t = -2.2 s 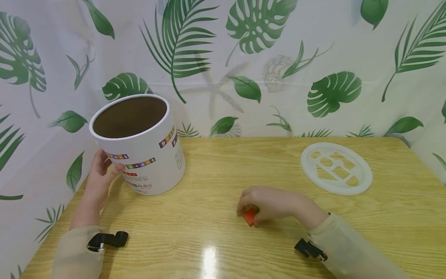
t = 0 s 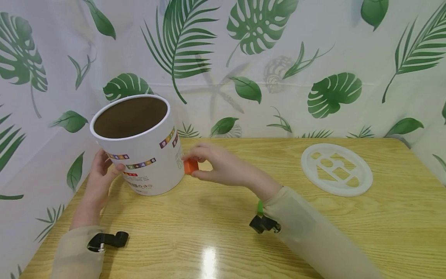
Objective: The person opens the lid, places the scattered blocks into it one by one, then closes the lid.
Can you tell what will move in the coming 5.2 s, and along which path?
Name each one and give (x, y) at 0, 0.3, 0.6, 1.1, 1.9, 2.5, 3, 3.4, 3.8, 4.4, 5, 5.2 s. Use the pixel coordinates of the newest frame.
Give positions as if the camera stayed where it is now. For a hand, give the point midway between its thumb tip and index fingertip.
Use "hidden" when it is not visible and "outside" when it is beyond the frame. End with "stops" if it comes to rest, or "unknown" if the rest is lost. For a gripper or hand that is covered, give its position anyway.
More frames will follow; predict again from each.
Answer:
red-orange block: (190, 166) (174, 144) (153, 120) (148, 119) hidden hidden hidden hidden hidden hidden hidden hidden
right hand: (197, 166) (183, 144) (166, 123) (161, 120) (162, 121) (167, 119) (195, 141) (227, 156) (244, 170) (257, 197) (264, 204) (263, 205)

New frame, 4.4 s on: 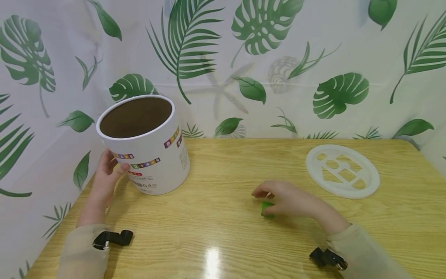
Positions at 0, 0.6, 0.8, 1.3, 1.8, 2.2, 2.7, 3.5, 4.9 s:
green cube block: (268, 208) (266, 208) (267, 208) (265, 208) (255, 194) (232, 172) (181, 123) (153, 120) (155, 119)
right hand: (261, 198) (268, 205) (267, 206) (266, 206) (256, 189) (237, 168) (193, 124) (165, 121) (167, 120)

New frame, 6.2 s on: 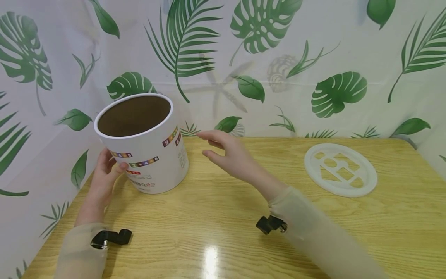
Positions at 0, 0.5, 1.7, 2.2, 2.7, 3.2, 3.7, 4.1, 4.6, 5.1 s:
dark brown block: (295, 203) (295, 203) (295, 203) (295, 205) (282, 188) (241, 169) (183, 126) (149, 116) stops
right hand: (209, 144) (247, 165) (284, 195) (285, 199) (277, 184) (242, 167) (193, 128) (159, 117) (157, 120) (158, 121)

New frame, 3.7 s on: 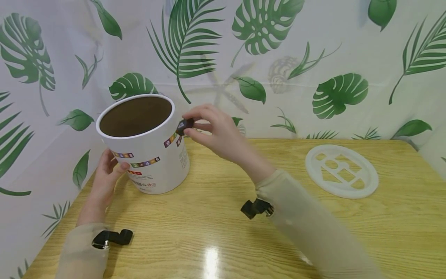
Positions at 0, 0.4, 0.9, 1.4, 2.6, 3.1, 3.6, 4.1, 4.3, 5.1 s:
dark brown block: (185, 126) (151, 117) (151, 119) (150, 119) hidden hidden hidden hidden hidden hidden
right hand: (194, 129) (161, 118) (159, 121) (160, 122) (160, 122) (161, 121) (172, 125) (200, 137) (214, 143) (269, 156)

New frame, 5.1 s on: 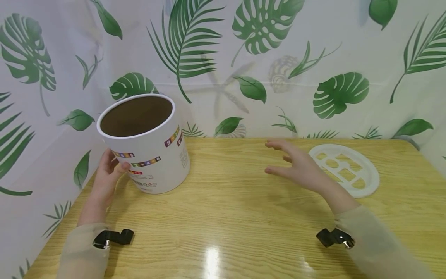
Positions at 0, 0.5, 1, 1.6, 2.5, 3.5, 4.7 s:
white shape-sorter lid: (343, 170) (343, 170) (343, 170) (342, 170) (335, 170) (294, 166) (239, 164)
right hand: (269, 155) (304, 155) (339, 151) (359, 157) (359, 161) (320, 152) (270, 150)

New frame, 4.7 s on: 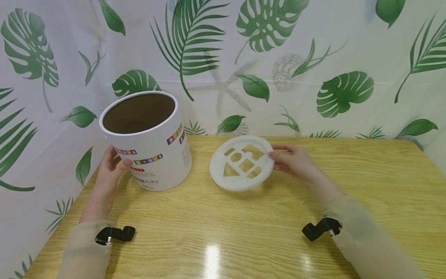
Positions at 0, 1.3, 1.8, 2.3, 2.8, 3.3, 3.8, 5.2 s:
white shape-sorter lid: (242, 163) (211, 130) (206, 121) (176, 112) (160, 111) (149, 111) (143, 110) (139, 112)
left hand: (141, 146) (140, 147) (141, 147) (141, 147) (141, 146) (136, 144) (120, 123) (125, 121)
right hand: (273, 149) (253, 117) (249, 104) (223, 99) (203, 108) (190, 110) (184, 109) (178, 115)

